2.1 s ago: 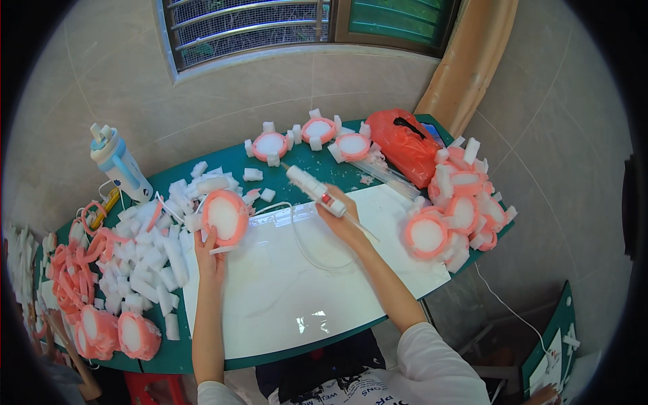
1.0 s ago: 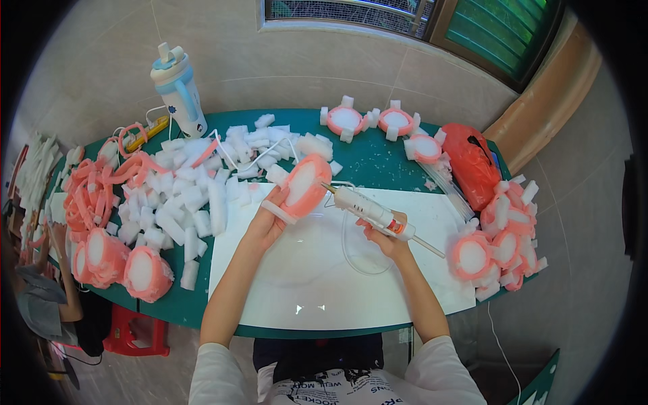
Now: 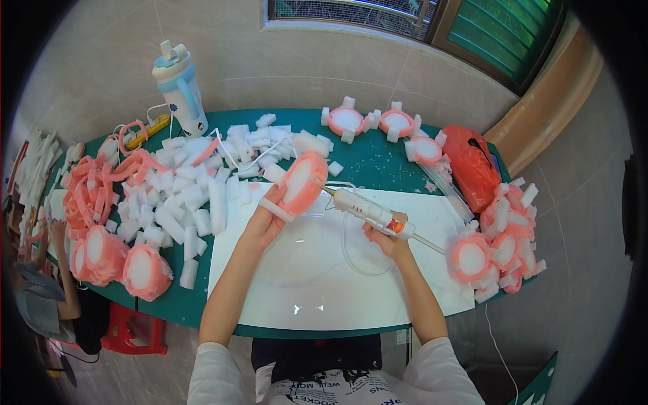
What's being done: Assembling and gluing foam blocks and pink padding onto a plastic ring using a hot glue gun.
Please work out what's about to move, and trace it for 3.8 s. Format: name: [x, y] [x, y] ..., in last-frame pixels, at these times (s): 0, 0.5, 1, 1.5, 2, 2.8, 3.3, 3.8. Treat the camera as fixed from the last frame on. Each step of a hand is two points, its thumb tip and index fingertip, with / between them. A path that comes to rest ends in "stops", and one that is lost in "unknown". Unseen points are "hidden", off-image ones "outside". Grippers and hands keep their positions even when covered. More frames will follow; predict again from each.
pink padded ring with foam blocks: [302, 183] [289, 173] [303, 174] [307, 171] [314, 175] [309, 176] [312, 176] [311, 184]
white hot glue gun: [370, 212] [408, 176] [416, 176] [418, 176] [422, 176] [414, 180] stops
white foam block: [190, 242] [190, 242] [190, 242] [190, 242] [190, 242] [162, 224] [251, 225] [378, 190]
left hand: [280, 186]/[285, 182] [269, 178]/[277, 172] [281, 179]/[286, 169] [285, 176]/[289, 167] [293, 180]/[286, 169] [287, 181]/[289, 171] [295, 192]/[283, 168] [295, 188]/[272, 174]
right hand: [369, 233]/[367, 227] [401, 195]/[406, 189] [409, 192]/[421, 188] [415, 195]/[426, 189] [428, 207]/[439, 197] [194, 245]/[185, 241] [279, 232]/[273, 212] [374, 201]/[386, 188]

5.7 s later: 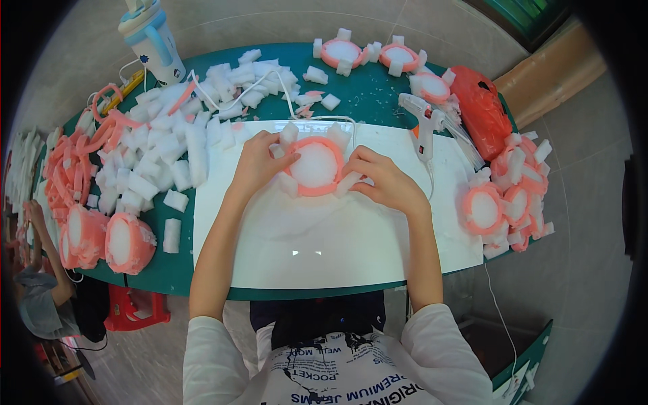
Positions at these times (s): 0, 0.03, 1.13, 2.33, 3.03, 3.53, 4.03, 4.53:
pink padded ring with foam blocks: [315, 166] [314, 166] [314, 166] [315, 155] stops
white foam block: [348, 183] [348, 183] [342, 190] [352, 154] [355, 143] stops
left hand: [297, 158]/[283, 145] [297, 159]/[283, 145] [298, 158]/[283, 146] [290, 148]/[275, 155] [272, 129]/[269, 153] [279, 130]/[272, 158] [274, 129]/[271, 156] [273, 128]/[271, 158]
right hand: [354, 191]/[347, 177] [354, 191]/[347, 177] [352, 195]/[347, 179] [349, 169]/[346, 152] [354, 163]/[357, 127] stops

